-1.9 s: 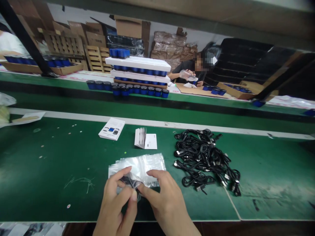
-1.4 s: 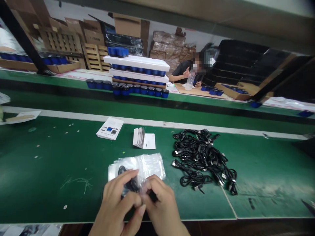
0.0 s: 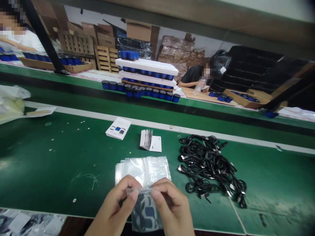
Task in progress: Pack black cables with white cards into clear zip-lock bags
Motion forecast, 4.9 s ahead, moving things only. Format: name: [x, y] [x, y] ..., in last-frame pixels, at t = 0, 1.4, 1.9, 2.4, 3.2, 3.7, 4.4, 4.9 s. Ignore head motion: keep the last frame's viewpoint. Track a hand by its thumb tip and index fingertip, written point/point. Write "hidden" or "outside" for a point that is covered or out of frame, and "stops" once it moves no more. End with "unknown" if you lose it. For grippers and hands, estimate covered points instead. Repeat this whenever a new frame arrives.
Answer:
clear zip-lock bag with cable and card: [146, 210] [144, 213] [138, 221] hidden hidden hidden hidden hidden
clear zip-lock bag: hidden hidden hidden hidden [134, 176] [134, 178] [136, 175] [142, 173]
left hand: [140, 188]/[139, 201] [142, 192]/[142, 202] [134, 202]/[135, 216] [22, 229]/[29, 223] [127, 164]/[123, 167] [126, 168]/[125, 165] [122, 160]/[122, 166] [124, 166]/[128, 163]
right hand: [154, 188]/[149, 197] [151, 192]/[149, 203] [141, 207]/[136, 208] [145, 195]/[140, 197] [148, 188]/[146, 171] [149, 187]/[148, 170] [151, 170]/[153, 159] [167, 172]/[162, 168]

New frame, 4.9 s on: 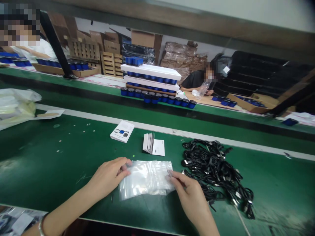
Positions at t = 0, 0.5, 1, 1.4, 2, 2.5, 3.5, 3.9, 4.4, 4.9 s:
clear zip-lock bag: [145, 177] [141, 198] [131, 218] [139, 188] [146, 183] [141, 186] [133, 175] [133, 173] [127, 161] [120, 163]
white printed card: hidden hidden hidden hidden hidden hidden [154, 144] [156, 144] [130, 200] [140, 203]
left hand: [128, 169]/[131, 166] [142, 204]/[142, 187] [139, 198]/[138, 212] [142, 199]/[139, 188] [147, 190]/[146, 205] [143, 192]/[142, 206] [130, 182]/[122, 197] [129, 179]/[124, 195] [121, 172]/[125, 181] [118, 174]/[120, 187]
right hand: [170, 176]/[166, 173] [148, 200]/[155, 188] [148, 217]/[146, 197] [147, 209]/[161, 196] [150, 198]/[147, 187] [150, 197]/[142, 190] [151, 151]/[155, 144] [156, 139]/[155, 140] [140, 196]/[132, 196] [138, 207]/[134, 216]

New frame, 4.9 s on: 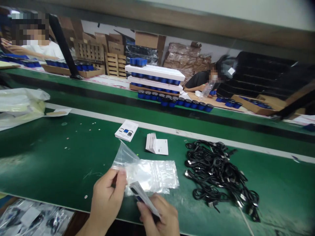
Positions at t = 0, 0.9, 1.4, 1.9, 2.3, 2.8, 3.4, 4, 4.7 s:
clear zip-lock bag: [125, 161] [144, 169] [144, 174] [142, 169] [140, 169] [144, 169] [144, 168] [143, 169] [148, 173]
white printed card: [145, 199] [150, 191] [144, 176] [141, 168] [139, 169] [143, 168] [144, 168] [142, 168] [147, 170]
coiled black cable: hidden hidden hidden hidden [173, 182] [190, 165] [186, 168] [164, 196] [157, 190]
left hand: [123, 171]/[125, 183] [143, 191]/[142, 202] [146, 196]/[151, 201] [149, 182]/[149, 191] [149, 179]/[147, 192] [150, 185]/[152, 192] [151, 185]/[151, 190] [148, 182]/[150, 190] [154, 191]/[159, 195]
right hand: [143, 204]/[139, 212] [155, 204]/[148, 213] [154, 191]/[151, 188] [196, 174]/[189, 161] [182, 183]/[183, 179] [197, 174]/[197, 172] [193, 176]/[185, 170] [179, 202]/[174, 194] [163, 200]/[163, 192]

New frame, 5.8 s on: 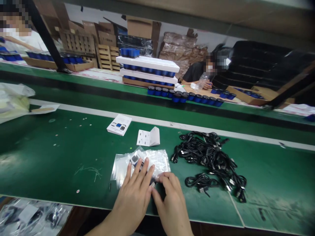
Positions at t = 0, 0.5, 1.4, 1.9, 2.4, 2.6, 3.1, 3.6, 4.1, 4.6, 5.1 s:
clear zip-lock bag: [140, 167] [140, 169] [139, 166] [142, 164] [152, 170] [152, 168] [147, 167] [150, 166] [133, 177] [137, 181] [135, 180]
white printed card: [139, 163] [138, 165] [137, 164] [141, 162] [151, 168] [151, 166] [146, 165] [148, 164] [130, 174] [133, 179] [132, 177]
coiled black cable: [147, 175] [149, 177] [145, 172] [143, 166] [152, 173] [153, 172] [147, 171] [150, 169] [138, 180] [140, 180] [136, 179]
left hand: [147, 184]/[154, 168] [147, 188]/[154, 167] [141, 179]/[146, 175] [139, 179]/[142, 181] [143, 183]/[147, 186] [145, 186]/[149, 189] [139, 181]/[144, 184] [145, 191]/[139, 177] [127, 157]/[131, 150] [124, 157]/[136, 156] [120, 158]/[135, 158]
right hand: [158, 186]/[155, 181] [159, 184]/[156, 180] [151, 183]/[152, 178] [156, 186]/[151, 184] [160, 192]/[156, 197] [160, 188]/[158, 192] [162, 190]/[153, 193] [158, 190]/[159, 193] [152, 195]/[151, 195] [152, 190]/[159, 187] [152, 189]/[148, 187]

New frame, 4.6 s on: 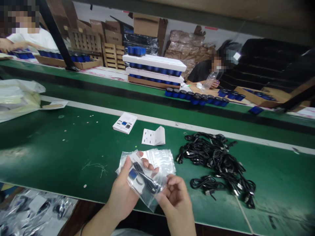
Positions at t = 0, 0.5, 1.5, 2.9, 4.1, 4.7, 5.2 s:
clear zip-lock bag: [143, 180] [141, 178] [152, 182] [152, 184] [151, 198] [154, 200] [145, 199]
white printed card: [139, 177] [138, 175] [147, 181] [151, 187] [151, 203] [154, 205] [144, 204]
coiled black cable: [146, 178] [142, 177] [146, 181] [152, 186] [151, 202] [154, 206] [145, 203]
left hand: [131, 155]/[143, 155] [126, 155]/[141, 156] [143, 182]/[146, 165] [142, 169]/[144, 175] [149, 179]/[149, 187] [153, 180]/[150, 193] [146, 176]/[146, 186]
right hand: [158, 189]/[165, 186] [157, 188]/[154, 186] [158, 191]/[159, 193] [167, 177]/[166, 186] [161, 183]/[151, 187] [160, 181]/[158, 195] [157, 185]/[151, 195]

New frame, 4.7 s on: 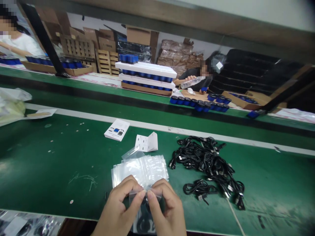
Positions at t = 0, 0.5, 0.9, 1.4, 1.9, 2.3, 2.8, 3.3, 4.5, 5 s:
clear zip-lock bag: [145, 211] [135, 212] outside hidden hidden hidden hidden hidden hidden hidden
white printed card: [145, 217] [135, 217] hidden hidden hidden hidden hidden hidden hidden hidden
coiled black cable: [145, 218] [136, 216] hidden hidden hidden hidden hidden hidden hidden hidden
clear zip-lock bag: [133, 155] [133, 155] [133, 155] [133, 155] [132, 162] [131, 179] [129, 181] [127, 177] stops
left hand: [144, 190]/[141, 204] [137, 185]/[138, 197] [59, 231]/outside [103, 181]/[107, 178] [127, 155]/[124, 162] [120, 169]/[117, 176] [135, 191]/[138, 187] [137, 188]/[137, 198] [126, 183]/[119, 198] [127, 184]/[121, 198]
right hand: [151, 191]/[149, 206] [148, 195]/[142, 206] [138, 198]/[138, 192] [140, 191]/[135, 180] [150, 185]/[159, 164] [146, 184]/[152, 174] [136, 193]/[139, 183] [139, 195]/[130, 186] [142, 138]/[145, 139] [142, 140]/[145, 142]

